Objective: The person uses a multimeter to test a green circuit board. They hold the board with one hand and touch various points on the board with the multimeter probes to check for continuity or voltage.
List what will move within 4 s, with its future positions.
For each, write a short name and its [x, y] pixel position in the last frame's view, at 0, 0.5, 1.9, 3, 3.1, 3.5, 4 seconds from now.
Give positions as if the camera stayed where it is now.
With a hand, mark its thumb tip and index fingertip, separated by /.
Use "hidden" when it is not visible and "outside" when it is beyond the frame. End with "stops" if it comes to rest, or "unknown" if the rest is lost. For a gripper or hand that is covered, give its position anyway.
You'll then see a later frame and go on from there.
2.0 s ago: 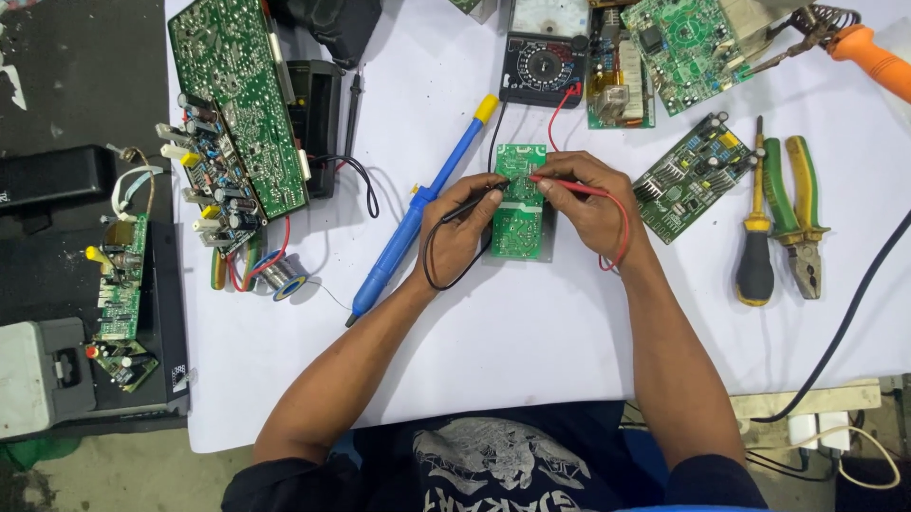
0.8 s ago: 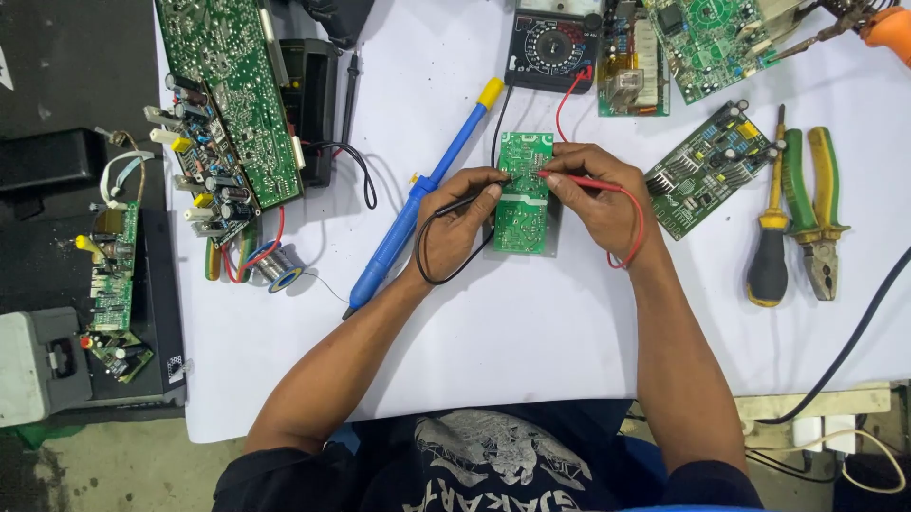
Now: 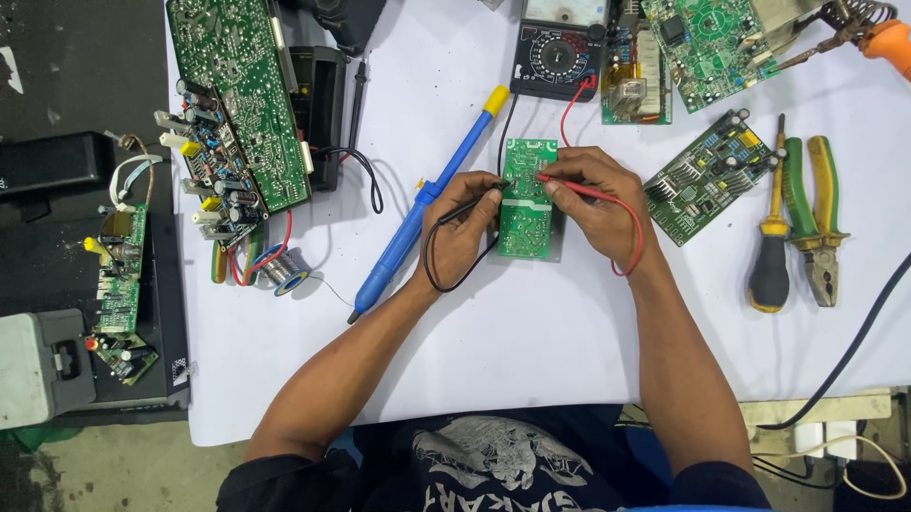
small green circuit board with white stripe: [528, 198] [529, 196] [527, 197] [524, 169] stops
red multimeter probe: [576, 186] [579, 184] [581, 191] [587, 158] stops
black multimeter probe: [473, 202] [471, 200] [474, 205] [477, 176] stops
left hand: [497, 192]/[500, 182] [498, 188]/[499, 179] [499, 196]/[502, 186] [497, 157]/[501, 153] stops
right hand: [548, 184]/[546, 171] [549, 182]/[547, 169] [554, 193]/[552, 183] [557, 154]/[555, 145] stops

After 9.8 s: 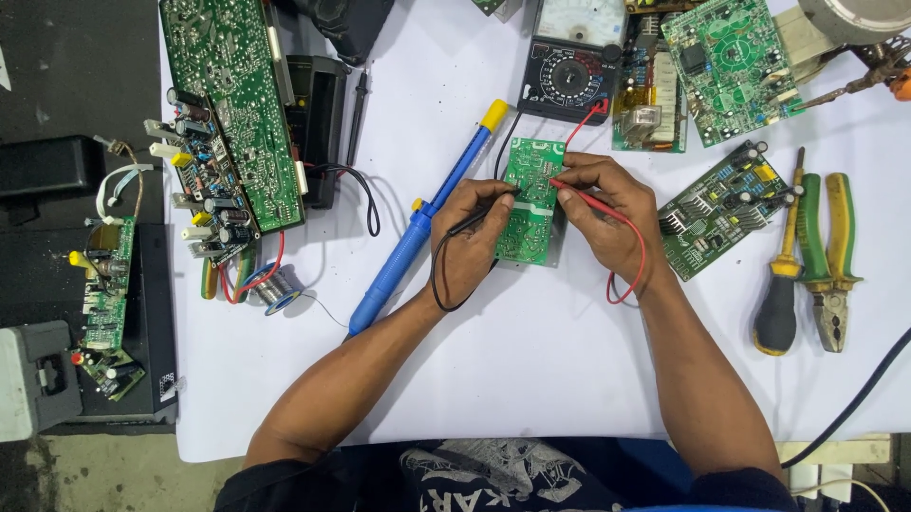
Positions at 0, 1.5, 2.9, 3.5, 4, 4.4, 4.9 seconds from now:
red multimeter probe: [588, 199] [586, 201] [583, 202] [579, 209] stops
left hand: [506, 194]/[511, 189] [508, 197]/[512, 188] [506, 194]/[510, 191] [504, 196]/[510, 196] [505, 199]/[511, 198] [510, 203]/[516, 203] [509, 206]/[515, 208]
right hand: [563, 189]/[563, 179] [562, 196]/[560, 183] [560, 197]/[556, 181] [556, 205]/[550, 191] [556, 205]/[550, 193] [552, 214]/[550, 202] [552, 213]/[549, 204]

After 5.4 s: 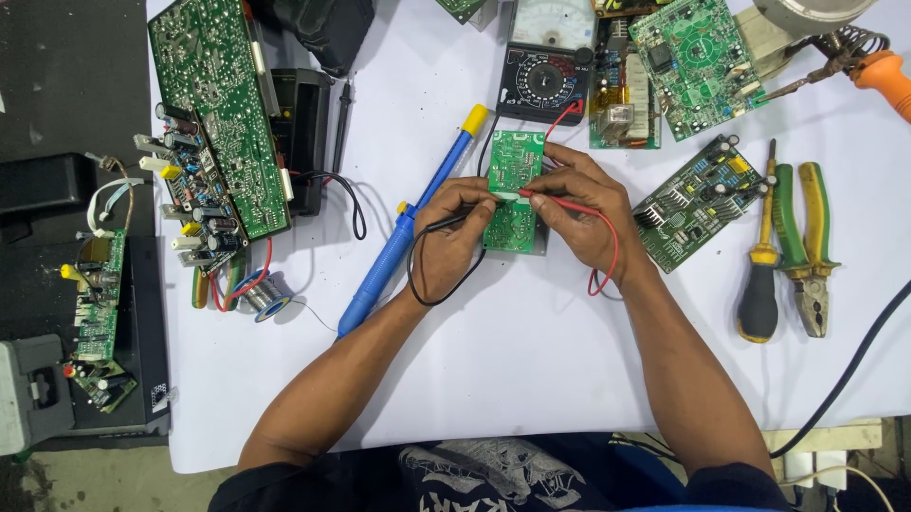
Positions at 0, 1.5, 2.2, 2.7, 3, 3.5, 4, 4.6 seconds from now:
red multimeter probe: [559, 202] [566, 208] [564, 201] [565, 201] [564, 210] [571, 203] [571, 210] [580, 205]
right hand: [535, 199]/[529, 187] [536, 204]/[532, 196] [538, 195]/[531, 186] [538, 198]/[533, 189] [535, 206]/[532, 198] [543, 199]/[538, 191] [542, 205]/[538, 201] [551, 204]/[548, 205]

